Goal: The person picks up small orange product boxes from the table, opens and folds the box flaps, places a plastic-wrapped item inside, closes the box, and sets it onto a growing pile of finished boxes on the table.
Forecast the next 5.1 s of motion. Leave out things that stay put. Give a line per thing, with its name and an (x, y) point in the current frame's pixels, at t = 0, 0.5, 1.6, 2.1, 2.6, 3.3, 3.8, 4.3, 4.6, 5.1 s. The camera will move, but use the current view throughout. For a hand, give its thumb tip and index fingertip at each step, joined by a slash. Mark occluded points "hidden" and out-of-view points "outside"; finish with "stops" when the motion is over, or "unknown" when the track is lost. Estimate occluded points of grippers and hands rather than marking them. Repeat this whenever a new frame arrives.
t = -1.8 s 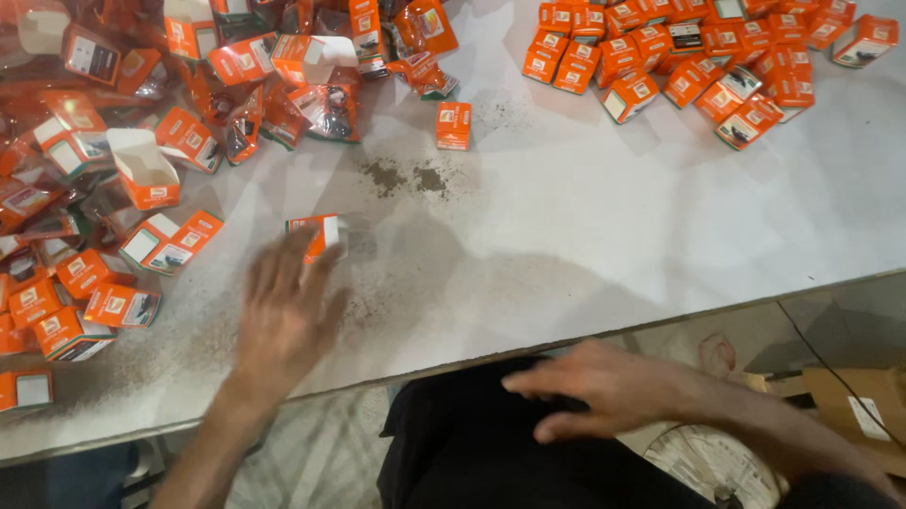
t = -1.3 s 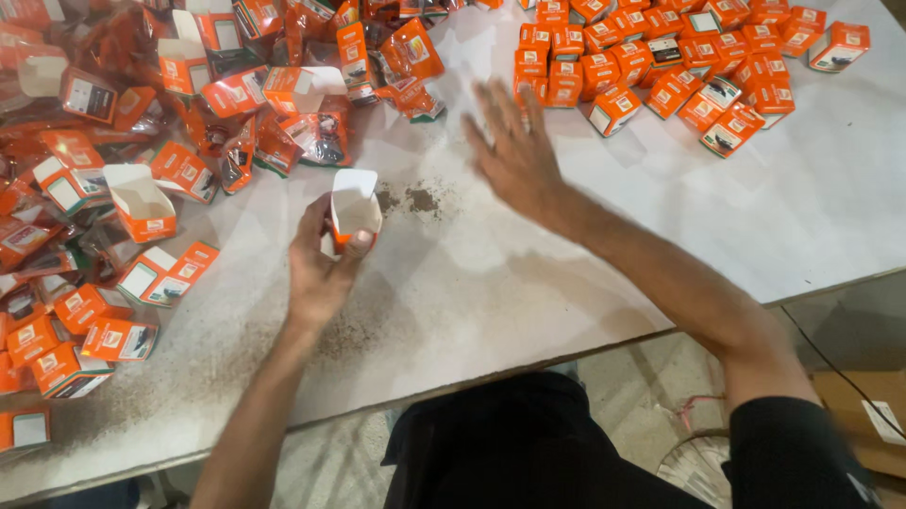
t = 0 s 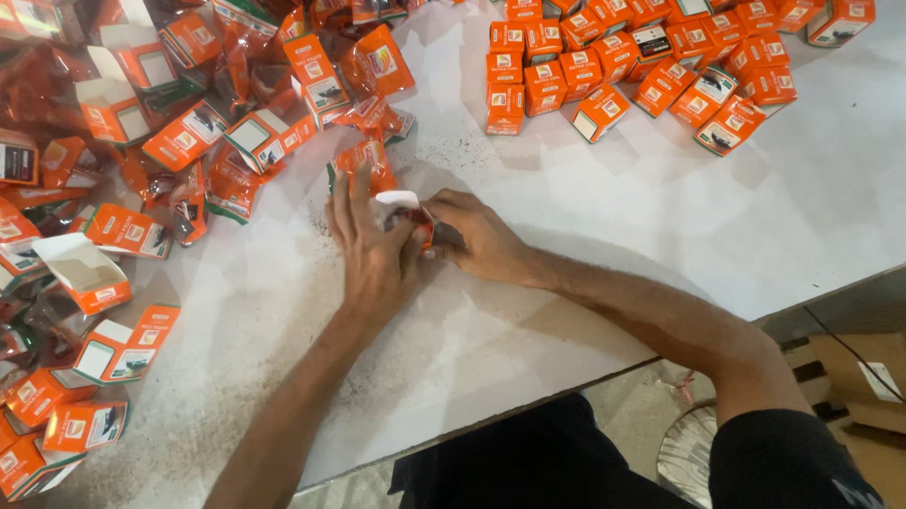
small orange box: (411, 226) (406, 223) (416, 237) (495, 139) stops
small orange box: (269, 139) (269, 139) (269, 139) (276, 130) (424, 189) (413, 213) (408, 214) (407, 222) (415, 226) (420, 231)
orange plastic-wrapped item: (362, 164) (362, 164) (362, 164) (362, 164) (375, 159) (408, 210) (412, 213) (408, 225) hidden hidden
left hand: (420, 235)/(414, 226) (400, 214)/(392, 208) (423, 261)/(409, 248) (280, 146)/(229, 109) (372, 183)/(362, 141) (416, 239)/(412, 205) (409, 217)/(380, 183) (388, 217)/(398, 215) (399, 221)/(404, 201) (423, 255)/(415, 235)
right hand: (426, 258)/(411, 210) (433, 252)/(411, 207) (432, 251)/(422, 227) (433, 227)/(437, 176) (444, 226)/(452, 158) (446, 248)/(433, 175) (428, 248)/(429, 181) (431, 248)/(410, 214) (433, 248)/(431, 214) (434, 247)/(422, 213)

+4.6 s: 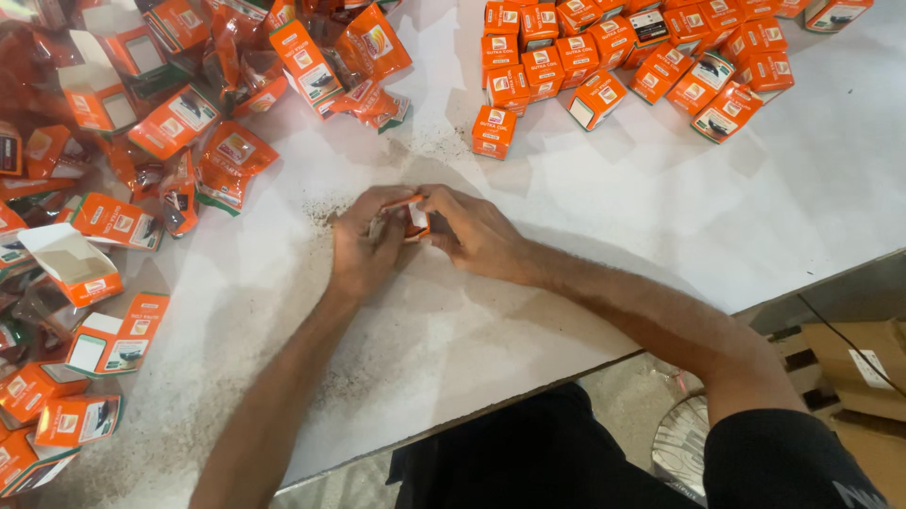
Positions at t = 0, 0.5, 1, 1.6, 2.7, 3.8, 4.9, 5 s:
small orange box: (493, 131) (493, 131) (550, 102) (557, 105) stops
small orange box: (413, 219) (418, 224) (488, 112) stops
small orange box: (306, 64) (306, 64) (299, 53) (445, 165) (413, 188) (407, 203) (424, 212) (422, 214)
orange plastic-wrapped item: (372, 105) (372, 105) (372, 105) (377, 102) (410, 196) (411, 204) hidden hidden
left hand: (397, 214)/(402, 194) (422, 248)/(413, 229) (303, 118)/(313, 56) (384, 104)/(380, 80) (422, 213)/(425, 199) (404, 195)/(400, 187) (414, 242)/(411, 224) (414, 245)/(410, 225)
right hand: (431, 241)/(429, 207) (433, 241)/(420, 207) (493, 134)/(489, 87) (443, 200)/(451, 146) (430, 240)/(424, 189) (432, 236)/(417, 193) (426, 239)/(423, 188) (422, 243)/(415, 189)

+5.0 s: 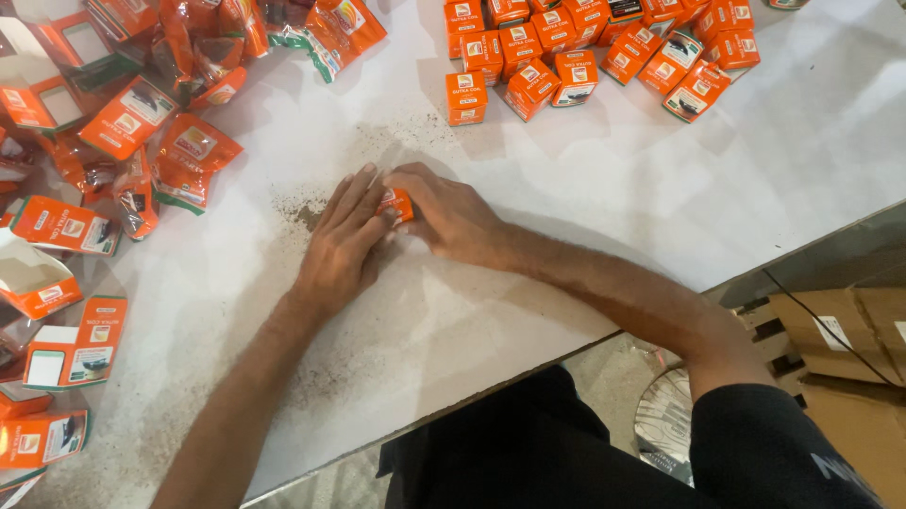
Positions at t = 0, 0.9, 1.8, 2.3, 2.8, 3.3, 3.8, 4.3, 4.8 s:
small orange box: (127, 117) (127, 117) (127, 117) (127, 117) (127, 117) (127, 117) (128, 101) (361, 193) (400, 201)
orange plastic-wrapped item: (191, 160) (191, 160) (191, 160) (191, 160) (191, 160) (191, 160) (191, 160) (191, 160) (309, 186)
pile of closed orange boxes: (623, 37) hidden (708, 27) (735, 9) (736, 8) (741, 41) (694, 53) stops
left hand: (392, 238)/(387, 217) (372, 226)/(354, 186) (373, 236)/(355, 195) (381, 237)/(363, 185) (378, 236)/(358, 191) (380, 228)/(362, 186) (146, 130)/(108, 95) (344, 186)/(330, 174) (310, 220)/(295, 183)

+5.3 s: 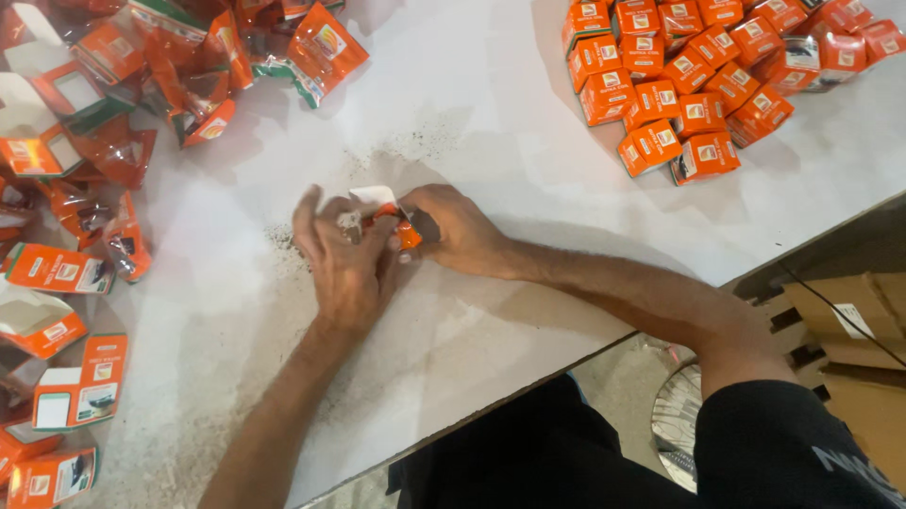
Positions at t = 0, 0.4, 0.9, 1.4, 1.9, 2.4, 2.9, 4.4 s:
small orange box: (388, 221) (381, 223) (384, 226) (395, 229) (398, 227) (548, 57) stops
small orange box: (40, 322) (40, 322) (40, 322) (40, 322) (40, 322) (339, 221) (412, 74) (384, 220)
orange plastic-wrapped item: (324, 52) (324, 52) (324, 52) (324, 52) (324, 52) (324, 52) (357, 72) (384, 224)
left hand: (394, 236)/(388, 217) (384, 218)/(370, 210) (369, 215)/(376, 217) (398, 250)/(390, 228) (408, 263)/(396, 246) (349, 246)/(333, 214) (370, 107)/(366, 80) (383, 229)/(377, 217)
right hand: (401, 258)/(397, 209) (410, 255)/(407, 195) (422, 247)/(391, 217) (420, 249)/(411, 207) (416, 251)/(400, 232) (399, 266)/(398, 183) (406, 206)/(428, 126) (399, 257)/(383, 208)

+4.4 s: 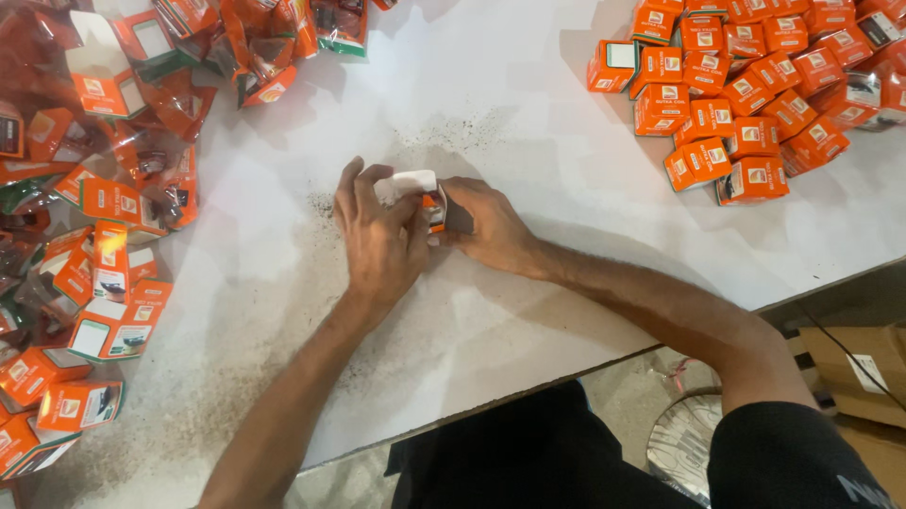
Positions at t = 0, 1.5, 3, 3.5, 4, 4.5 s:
small orange box: (422, 205) (426, 211) (613, 95) stops
small orange box: (110, 262) (110, 262) (416, 209) (422, 203) (413, 208) (415, 209)
orange plastic-wrapped item: (178, 191) (178, 191) (344, 190) (419, 207) (417, 213) hidden
left hand: (421, 213)/(418, 200) (427, 241)/(423, 224) (329, 214)/(325, 192) (433, 226)/(422, 199) (414, 205)/(400, 187) (411, 205)/(403, 204)
right hand: (433, 243)/(425, 193) (445, 228)/(427, 201) (443, 240)/(432, 188) stops

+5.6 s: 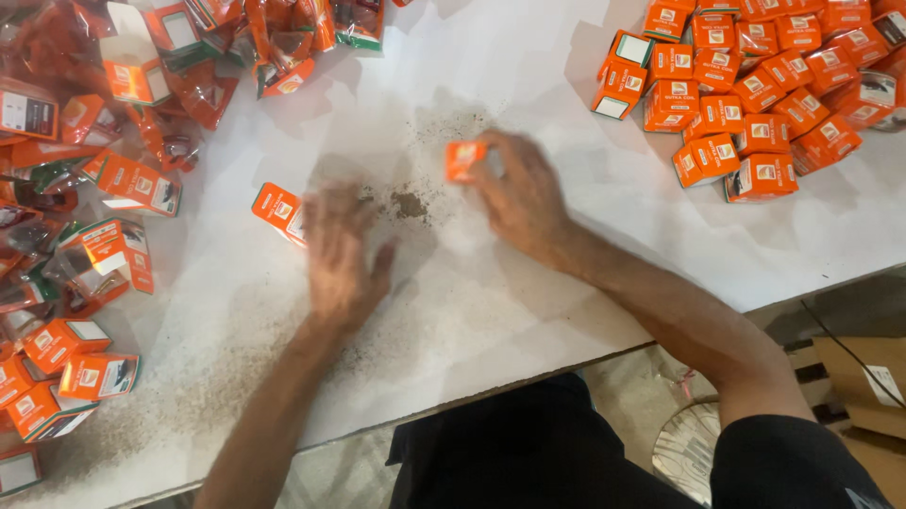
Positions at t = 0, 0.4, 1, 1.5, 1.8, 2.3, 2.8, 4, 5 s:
small orange box: (466, 160) (585, 72) stops
small orange box: (283, 213) (405, 157) (444, 189) (447, 203) (447, 194) (441, 213) (433, 210) (442, 211) (549, 63)
small orange box: (137, 185) (137, 185) (137, 185) (137, 185) (137, 185) (137, 185) (137, 185) (137, 185) (382, 208)
orange plastic-wrapped item: (285, 71) (285, 71) (317, 128) (420, 218) (436, 218) (437, 218) (432, 214) hidden hidden
orange plastic-wrapped item: hidden hidden (255, 121) (299, 162) stops
left hand: (391, 242)/(363, 200) (405, 212)/(409, 177) (330, 144)/(314, 104) (408, 244)/(397, 222) (446, 245)/(432, 208) (433, 216)/(430, 203) (429, 209)/(433, 197) (438, 228)/(430, 219) (412, 237)/(406, 238)
right hand: (488, 194)/(472, 162) (439, 250)/(430, 167) (436, 232)/(436, 153) (455, 234)/(424, 193) (441, 257)/(425, 179) (439, 254)/(437, 191) (435, 256)/(458, 175) (447, 236)/(447, 188) (422, 260)/(412, 178)

